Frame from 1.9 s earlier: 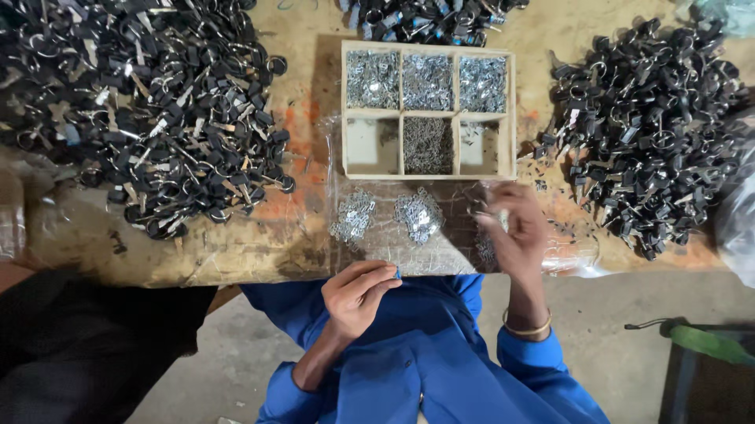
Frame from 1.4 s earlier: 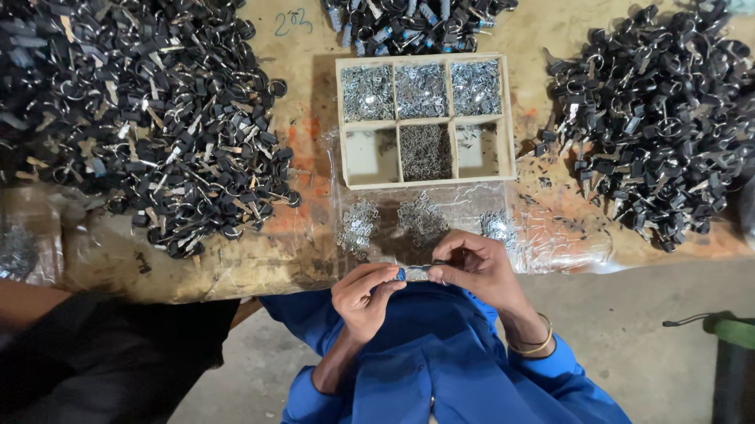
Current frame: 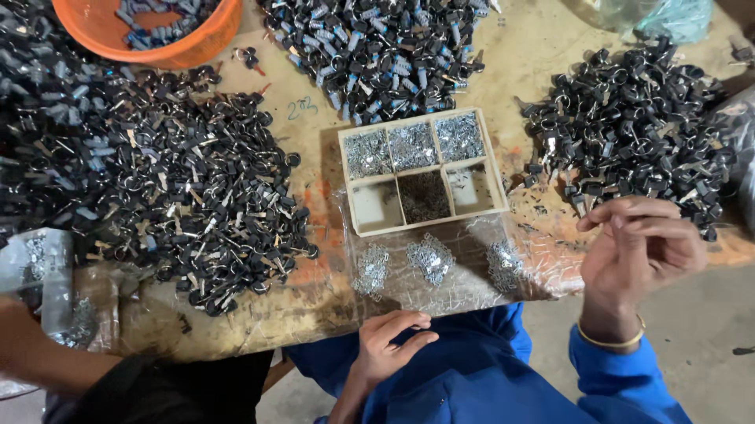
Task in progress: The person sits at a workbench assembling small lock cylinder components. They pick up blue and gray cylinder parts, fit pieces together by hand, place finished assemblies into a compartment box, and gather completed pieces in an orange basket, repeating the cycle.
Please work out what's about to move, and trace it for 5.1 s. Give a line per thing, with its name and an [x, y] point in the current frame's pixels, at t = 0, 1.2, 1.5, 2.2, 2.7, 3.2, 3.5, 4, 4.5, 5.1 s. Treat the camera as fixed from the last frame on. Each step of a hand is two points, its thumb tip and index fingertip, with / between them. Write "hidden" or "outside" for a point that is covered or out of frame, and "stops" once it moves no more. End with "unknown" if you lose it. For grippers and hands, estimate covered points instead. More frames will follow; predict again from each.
orange plastic basket: [147, 19] outside [103, 31] [150, 271] [110, 370] [163, 294] [190, 269] [199, 250] [202, 227] [239, 203]
handful of blue and gray cylinders: hidden hidden hidden hidden hidden hidden [234, 288] [242, 235] [392, 197] [437, 218]
left hand: [434, 334]/[423, 317] [170, 23]/[168, 22] [180, 138]/[182, 113] [240, 349]/[238, 329] [195, 419]/outside [219, 357]/[150, 362] [237, 328]/[173, 339] [252, 308]/[197, 321] [257, 285]/[213, 300] [275, 274]/[234, 277]
right hand: [623, 216]/[625, 229] [577, 274]/[583, 264] [544, 284]/[544, 280] [407, 371]/[395, 364] [176, 385]/[146, 342] [208, 371]/[143, 323] [235, 316]/[180, 288] [205, 256]/[205, 238] [376, 211]/[376, 195] [436, 232]/[425, 213]

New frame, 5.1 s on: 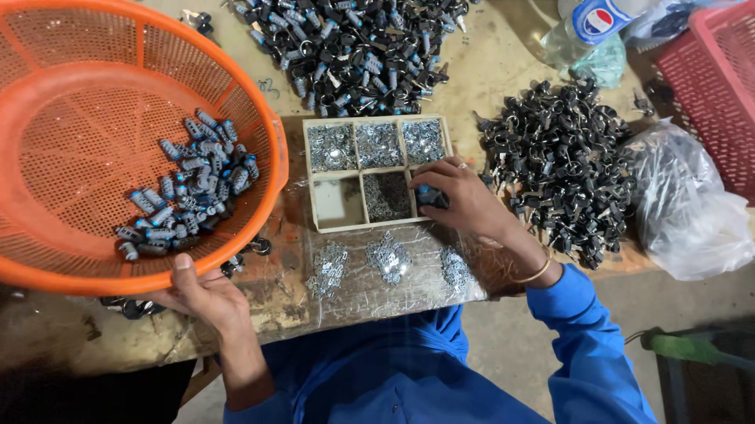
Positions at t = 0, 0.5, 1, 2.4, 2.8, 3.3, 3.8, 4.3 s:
orange plastic basket: [130, 144] [132, 147] [100, 157] [126, 152] [158, 140] [172, 138] [163, 139] [173, 145]
handful of blue and gray cylinders: hidden hidden [185, 194] [416, 136] [433, 177] [438, 180] hidden hidden
left hand: [184, 259]/[111, 262] [185, 256]/[114, 257] [194, 254]/[88, 264] [205, 249]/[111, 266] [219, 249]/[135, 258] [226, 251]/[152, 248] [226, 247]/[144, 255] [227, 253]/[150, 262]
right hand: [426, 213]/[414, 188] [396, 168]/[390, 158] [173, 253]/[126, 169] [400, 109]/[396, 100] [419, 177]/[419, 163] [426, 186]/[435, 175] [412, 196]/[422, 156] [471, 156]/[447, 147]

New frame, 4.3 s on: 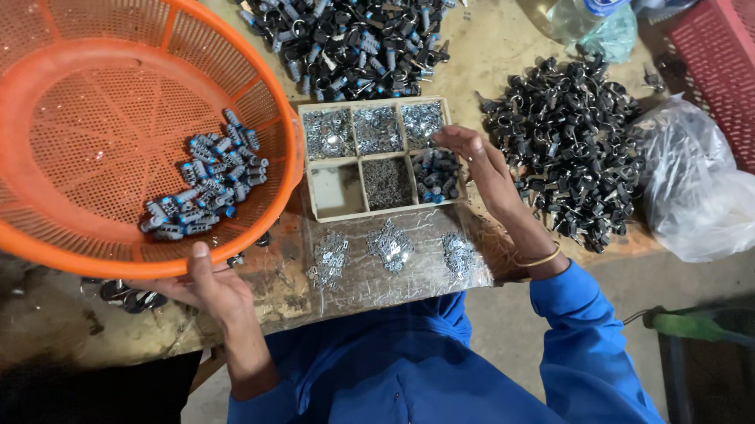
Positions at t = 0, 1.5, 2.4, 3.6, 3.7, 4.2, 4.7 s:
orange plastic basket: [139, 132] [74, 157] [91, 154] [129, 152] [129, 153] [103, 163] [98, 163]
handful of blue and gray cylinders: hidden [133, 228] [251, 150] hidden hidden [307, 214] hidden
handful of blue and gray cylinders: hidden hidden hidden [203, 203] [203, 197] [264, 146] [316, 206]
left hand: [204, 248]/[122, 258] [177, 256]/[73, 267] [195, 253]/[97, 268] [220, 250]/[128, 262] [223, 249]/[131, 260] [205, 254]/[119, 263] [204, 255]/[124, 264]
right hand: [466, 140]/[441, 129] [137, 276]/[99, 181] [236, 158]/[239, 142] [212, 224]/[152, 171] [202, 212]/[154, 173] [220, 139]/[224, 129] [313, 223]/[308, 210]

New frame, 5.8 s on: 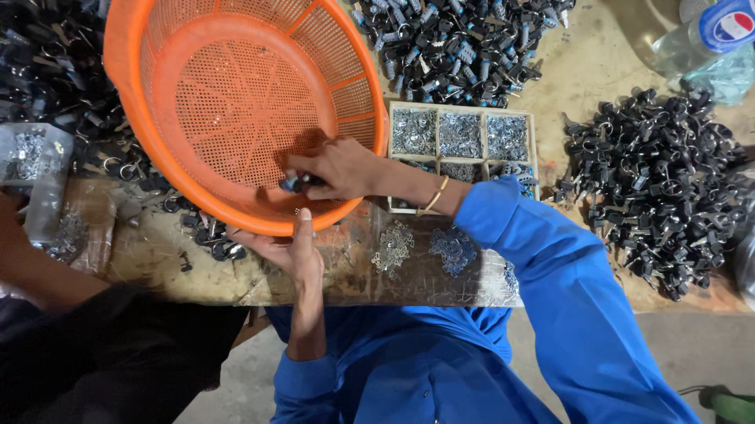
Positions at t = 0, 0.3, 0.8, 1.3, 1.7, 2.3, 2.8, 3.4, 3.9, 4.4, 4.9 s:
orange plastic basket: [245, 108] [244, 109] [248, 107] [249, 107] [246, 107] [235, 106] [235, 107] [238, 106] [236, 108] [246, 108] [210, 106]
handful of blue and gray cylinders: [300, 181] [310, 189] [321, 173] [334, 160] [357, 134] [406, 183] hidden hidden hidden hidden hidden
few blue and gray cylinders: hidden hidden hidden hidden [325, 154] [325, 154] [325, 154] [325, 154] [325, 154] [310, 180] [414, 217]
left hand: [304, 210]/[241, 206] [302, 209]/[240, 206] [308, 215]/[235, 207] [300, 214]/[231, 207] [303, 213]/[227, 210] [292, 212]/[222, 212] [292, 212]/[219, 209] [294, 210]/[223, 205] [294, 210]/[223, 204] [298, 213]/[232, 207] [274, 219]/[206, 225]
right hand: [299, 197]/[281, 169] [291, 208]/[288, 193] [294, 192]/[308, 180] [319, 219]/[328, 193] [326, 104]/[343, 136] [391, 190]/[395, 172] [401, 213]/[394, 177] [390, 213]/[385, 155] [372, 151]/[367, 139] [290, 205]/[286, 191] [308, 200]/[341, 184]

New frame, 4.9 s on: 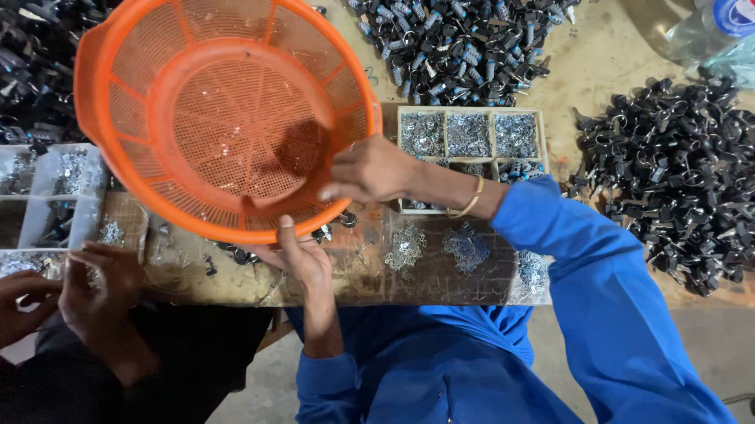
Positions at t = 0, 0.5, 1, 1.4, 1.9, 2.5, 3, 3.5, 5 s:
orange plastic basket: [228, 117] [182, 7] outside outside outside outside outside outside hidden
few blue and gray cylinders: [421, 212] [524, 243] [522, 330] [522, 276] hidden hidden hidden hidden hidden
left hand: [287, 219]/[226, 226] [172, 27]/[171, 21] outside outside [390, 140]/[402, 120] [398, 143]/[409, 120] outside outside outside
right hand: [316, 197]/[348, 182] [516, 203]/[516, 238] [509, 301]/[512, 323] [496, 283]/[523, 288] [395, 181]/[392, 154] [487, 152]/[470, 140] [581, 275]/[596, 262] [590, 279]/[602, 268] [587, 281]/[598, 268]

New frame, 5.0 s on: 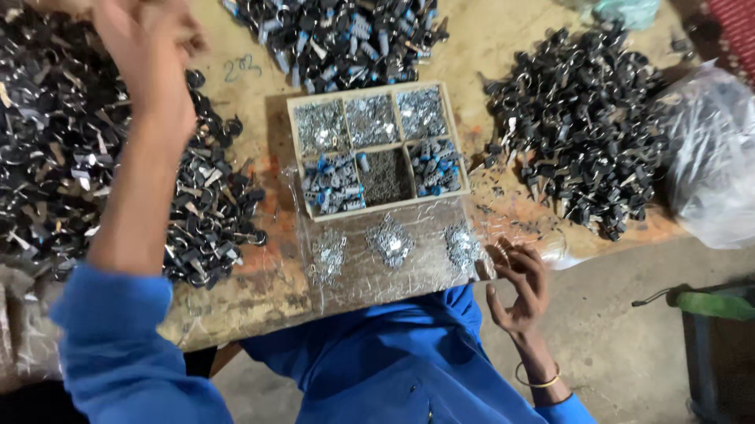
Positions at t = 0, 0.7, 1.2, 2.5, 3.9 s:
black-headed key: hidden hidden [515, 227] hidden [377, 144]
left hand: outside [354, 205]/[351, 189] [366, 163]/[369, 156] [385, 170]/[383, 155] [362, 163]/[357, 148]
right hand: [490, 281]/[499, 267] [519, 176]/[515, 168] [499, 227]/[513, 226] [418, 173]/[417, 160] [374, 148]/[369, 139]

